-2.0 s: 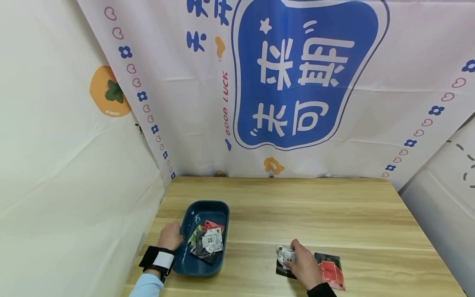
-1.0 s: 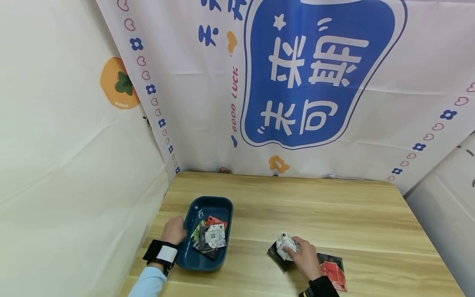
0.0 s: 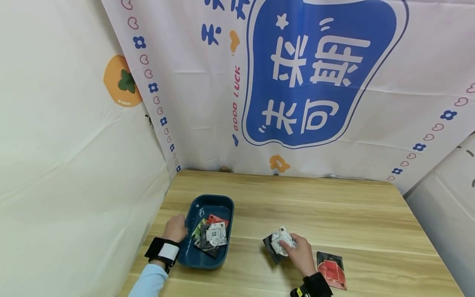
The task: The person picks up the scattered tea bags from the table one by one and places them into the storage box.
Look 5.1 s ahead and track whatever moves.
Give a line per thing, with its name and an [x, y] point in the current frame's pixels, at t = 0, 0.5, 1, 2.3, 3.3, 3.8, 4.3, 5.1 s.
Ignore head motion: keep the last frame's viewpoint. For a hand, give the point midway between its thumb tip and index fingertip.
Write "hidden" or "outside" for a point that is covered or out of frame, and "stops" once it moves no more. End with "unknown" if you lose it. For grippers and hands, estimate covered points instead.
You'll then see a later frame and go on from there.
white and black tea bag bunch: [278, 245] [274, 240] [268, 237] [256, 228] [249, 227] [247, 225] [240, 224] [234, 223]
right hand: [275, 239] [270, 236] [264, 233] [253, 224] [246, 222] [243, 221] [237, 219] [230, 218]

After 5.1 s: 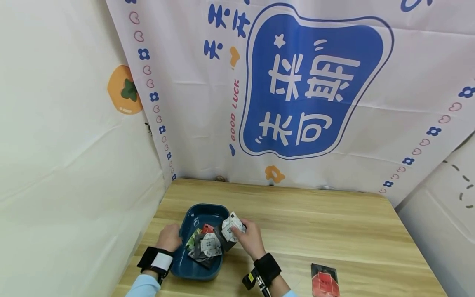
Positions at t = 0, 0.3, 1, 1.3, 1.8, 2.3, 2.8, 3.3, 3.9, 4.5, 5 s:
white and black tea bag bunch: [229, 231] [228, 232] [219, 232] [217, 232] [213, 233] [205, 242] stops
red and black tea bag bunch: [325, 281] [325, 281] [325, 281] [325, 281] [325, 281] [325, 281] [325, 281] [325, 281] [322, 278] [324, 270] [315, 264]
right hand: [226, 225] [224, 226] [216, 226] [214, 226] [210, 226] [222, 223] [263, 237] [308, 256] [315, 274] [318, 264] [315, 255]

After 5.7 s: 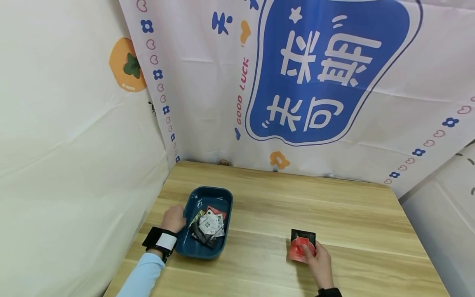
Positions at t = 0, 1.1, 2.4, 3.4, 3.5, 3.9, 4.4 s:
red and black tea bag bunch: [302, 246] [286, 240] [270, 232] [254, 229] [252, 228] [245, 227] [234, 220]
right hand: [298, 244] [281, 238] [264, 230] [248, 227] [245, 226] [239, 225] [228, 218]

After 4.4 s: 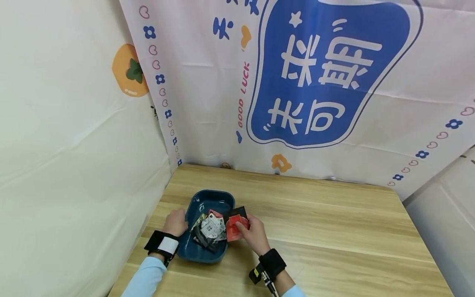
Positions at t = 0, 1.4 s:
red and black tea bag bunch: [236, 224] [215, 222]
right hand: [230, 221] [211, 220]

